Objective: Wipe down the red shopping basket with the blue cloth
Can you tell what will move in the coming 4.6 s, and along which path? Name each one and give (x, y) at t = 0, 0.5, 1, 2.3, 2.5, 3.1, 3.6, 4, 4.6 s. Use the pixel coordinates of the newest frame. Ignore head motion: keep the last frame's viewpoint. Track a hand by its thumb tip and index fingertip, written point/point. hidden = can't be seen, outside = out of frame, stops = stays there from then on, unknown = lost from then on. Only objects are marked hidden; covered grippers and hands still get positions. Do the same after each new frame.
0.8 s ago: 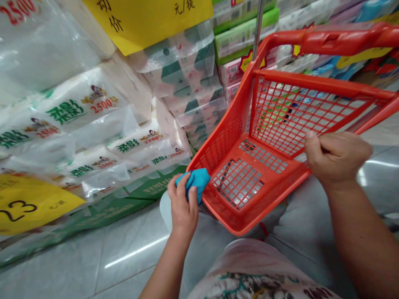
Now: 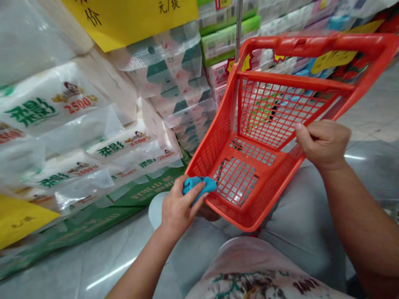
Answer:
red shopping basket cart: (259, 137) (265, 131) (263, 129) (263, 138) (259, 132) (268, 131) (251, 137) (260, 138) (260, 144)
blue cloth: (199, 187) (211, 188) (218, 166) (225, 133) (227, 128) (226, 147) (235, 156) (233, 153) (219, 155)
left hand: (202, 191)/(202, 180) (216, 192)/(215, 181) (226, 165)/(221, 154) unknown
right hand: (296, 126)/(312, 144) (235, 218)/(249, 215) (262, 213)/(271, 206) (273, 211)/(283, 210) (273, 215)/(282, 213) (274, 216)/(277, 215) (258, 197)/(253, 182) (247, 182)/(248, 165) (258, 205)/(256, 187)

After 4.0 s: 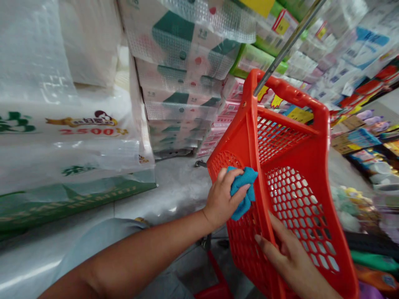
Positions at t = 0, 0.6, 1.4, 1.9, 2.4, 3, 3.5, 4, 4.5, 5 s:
red shopping basket cart: (277, 183) (275, 188) (273, 190) (278, 190) (271, 184) (273, 181) (271, 181) (270, 183) (271, 183) (271, 191)
blue cloth: (242, 189) (215, 183) (225, 190) (222, 205) (206, 188) (247, 241) (249, 251) (258, 274) (242, 261) (212, 197)
left hand: (245, 185)/(242, 174) (212, 174)/(210, 167) (223, 193)/(222, 181) (223, 200)/(221, 190) (205, 183)/(204, 177) (241, 236)/(237, 221) (245, 248)/(243, 231) (251, 281)/(254, 261) (236, 269)/(243, 254) (210, 192)/(207, 183)
right hand: (256, 235)/(254, 209) (270, 275)/(262, 241) (272, 276)/(267, 242) (269, 260)/(263, 231) (263, 256)/(258, 228) (263, 256)/(252, 226) (262, 253)/(250, 227) (269, 249)/(250, 226) (264, 252)/(250, 229) (283, 277)/(269, 246)

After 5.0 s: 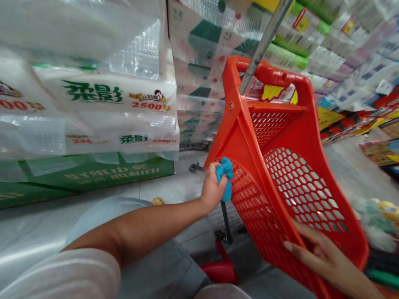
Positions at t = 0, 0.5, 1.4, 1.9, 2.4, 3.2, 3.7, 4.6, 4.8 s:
red shopping basket cart: (281, 174) (283, 174) (287, 161) (284, 159) (286, 159) (315, 175) (385, 187) (353, 177) (355, 179)
blue cloth: (224, 177) (229, 167) (240, 162) (225, 186) (231, 185) (274, 221) (275, 189) (272, 91) (304, 150)
left hand: (223, 172)/(221, 164) (227, 173)/(230, 161) (237, 171)/(240, 150) (221, 190)/(224, 178) (228, 188)/(230, 174) (253, 206)/(281, 169) (270, 168)/(279, 150) (276, 108)/(263, 100) (311, 143)/(300, 129)
right hand: (285, 245)/(275, 223) (307, 246)/(292, 227) (291, 187)/(294, 203) (303, 179)/(307, 197) (304, 180)/(308, 199) (315, 194)/(289, 189) (327, 197)/(312, 207) (375, 219)/(383, 248) (388, 219)/(395, 246)

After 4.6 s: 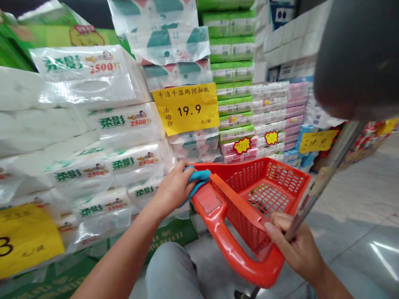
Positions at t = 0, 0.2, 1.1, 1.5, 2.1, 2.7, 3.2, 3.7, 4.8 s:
red shopping basket cart: (252, 203) (250, 204) (248, 203) (261, 209) (265, 215) (264, 220) hidden hidden hidden
blue cloth: (198, 179) (212, 198) (252, 201) (213, 198) (228, 236) (193, 234) (219, 254) outside (284, 238)
left hand: (199, 185)/(199, 181) (209, 196)/(212, 189) (250, 203)/(258, 197) (215, 197)/(218, 198) (207, 245)/(222, 229) (193, 233)/(204, 227) (217, 253)/(231, 244) outside (283, 253)/(287, 231)
right hand: (265, 226)/(285, 247) (268, 224)/(288, 244) (281, 213)/(296, 232) (322, 224)/(338, 245) (336, 226)/(344, 237) (345, 227)/(335, 219) unknown

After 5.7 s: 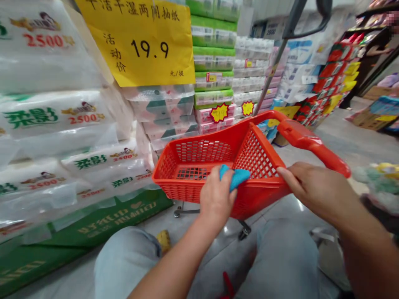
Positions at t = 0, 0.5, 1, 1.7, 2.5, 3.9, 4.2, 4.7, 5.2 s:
blue cloth: (233, 177) (183, 190) (176, 178) (227, 199) (202, 191) (238, 201) (242, 210) (205, 175) (181, 173)
left hand: (230, 188)/(232, 171) (186, 199)/(182, 186) (177, 183)/(173, 175) (224, 207)/(222, 196) (201, 194)/(197, 188) (239, 208)/(240, 193) (242, 218)/(247, 205) (200, 182)/(205, 168) (178, 182)/(182, 169)
right hand: (281, 171)/(288, 177) (256, 174)/(270, 180) (244, 175)/(256, 182) (239, 170)/(252, 176) (237, 169)/(249, 177) (240, 171)/(251, 176) (239, 171)/(250, 179) (241, 176)/(253, 185) (256, 174)/(269, 185)

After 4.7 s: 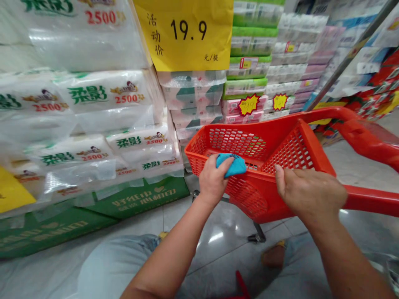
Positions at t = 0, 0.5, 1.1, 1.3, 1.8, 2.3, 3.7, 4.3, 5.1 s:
red shopping basket cart: (265, 162) (272, 158) (280, 158) (282, 154) (291, 156) (293, 162) (288, 168) (292, 182) (289, 176)
blue cloth: (231, 165) (206, 161) (214, 170) (224, 177) (227, 185) (219, 194) (215, 161) (217, 174) (222, 209)
left hand: (225, 172)/(232, 158) (203, 170)/(207, 157) (212, 173)/(217, 165) (219, 180)/(224, 170) (220, 189)/(226, 176) (219, 201)/(218, 192) (217, 164)/(214, 154) (221, 182)/(220, 173) (230, 199)/(226, 202)
right hand: (278, 171)/(291, 183) (296, 171)/(311, 185) (290, 165)/(301, 175) (255, 166)/(265, 176) (258, 167)/(266, 176) (259, 177)/(268, 188) (271, 196)/(279, 211) (303, 203)/(314, 228) (311, 185)/(330, 205)

